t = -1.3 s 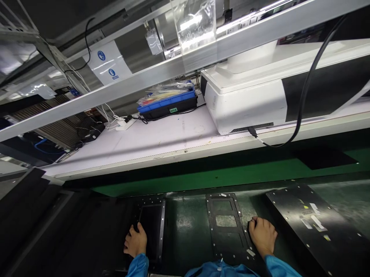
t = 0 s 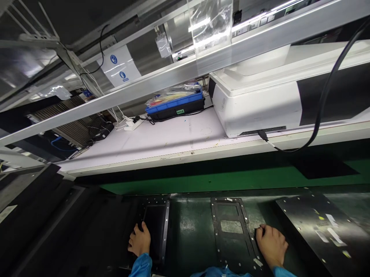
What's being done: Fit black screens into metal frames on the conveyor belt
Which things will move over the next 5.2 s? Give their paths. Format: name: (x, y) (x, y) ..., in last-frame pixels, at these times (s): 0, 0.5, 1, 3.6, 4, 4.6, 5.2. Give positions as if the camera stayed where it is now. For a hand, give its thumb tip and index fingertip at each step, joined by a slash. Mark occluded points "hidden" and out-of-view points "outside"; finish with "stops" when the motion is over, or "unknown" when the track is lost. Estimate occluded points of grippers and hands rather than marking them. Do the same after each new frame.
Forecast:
glossy black screen: (324, 167) (324, 167) (324, 167) (283, 162) (278, 161) (244, 228) (237, 226)
right hand: (260, 229)/(262, 228) (260, 229)/(262, 228) (260, 229)/(262, 228) (260, 172)/(264, 178) (252, 172)/(258, 177) (231, 244)/(233, 255) (228, 219)/(230, 217)

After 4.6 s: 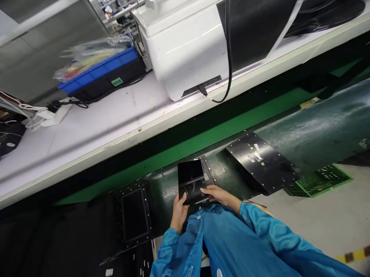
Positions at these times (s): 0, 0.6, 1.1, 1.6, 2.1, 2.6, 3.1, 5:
glossy black screen: (192, 181) (187, 178) (185, 176) (195, 184) (195, 181) (195, 179) (197, 180) (174, 175)
left hand: (186, 193)/(186, 189) (181, 189)/(188, 186) (183, 176)/(186, 176) (186, 178)/(189, 177) (200, 188)/(197, 183) (198, 186)/(196, 188) (199, 195)/(194, 200) unknown
right hand: (200, 190)/(203, 195) (197, 173)/(198, 171) (196, 186)/(195, 185) (207, 172)/(203, 177) (205, 178)/(207, 180) (208, 175)/(211, 179) (209, 175)/(211, 179) unknown

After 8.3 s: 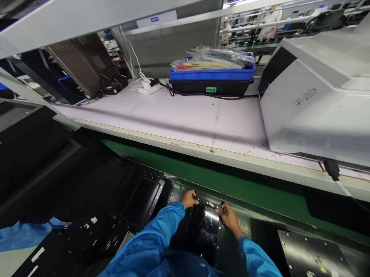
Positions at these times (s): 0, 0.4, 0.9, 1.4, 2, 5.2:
black metal frame with cutouts: (203, 231) (204, 221) (202, 227) (200, 224) (199, 231) hidden
right hand: (218, 208)/(221, 208) (217, 207)/(221, 209) (218, 208)/(221, 209) (217, 205)/(221, 206) (218, 217)/(223, 215) unknown

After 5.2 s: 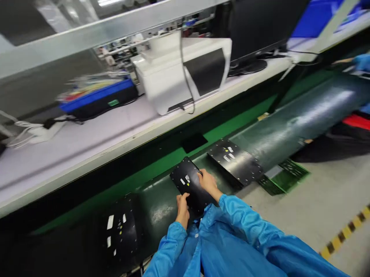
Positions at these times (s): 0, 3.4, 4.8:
black fixture cover plate: (119, 235) hidden (147, 205)

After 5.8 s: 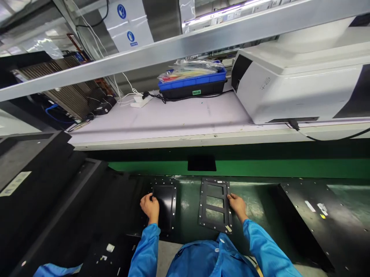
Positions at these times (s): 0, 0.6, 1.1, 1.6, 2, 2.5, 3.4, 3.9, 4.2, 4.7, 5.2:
glossy black screen: (202, 162) (200, 163) (212, 176) (237, 206) (237, 212) (245, 217) (229, 208) (216, 207) (224, 216) (218, 207) (216, 203)
black metal frame with cutouts: (215, 204) (214, 198) (215, 201) (216, 229) (216, 229) (213, 205) stops
left hand: (153, 197)/(153, 193) (197, 170)/(186, 166) unknown
right hand: (229, 195)/(228, 195) (229, 209)/(228, 203) (231, 210)/(229, 206) (225, 194)/(216, 197) (226, 205)/(224, 207) (246, 214)/(246, 215) (217, 224)/(215, 222) (225, 259)/(227, 260) (235, 226)/(230, 228) (222, 216)/(223, 216) (223, 213)/(222, 213)

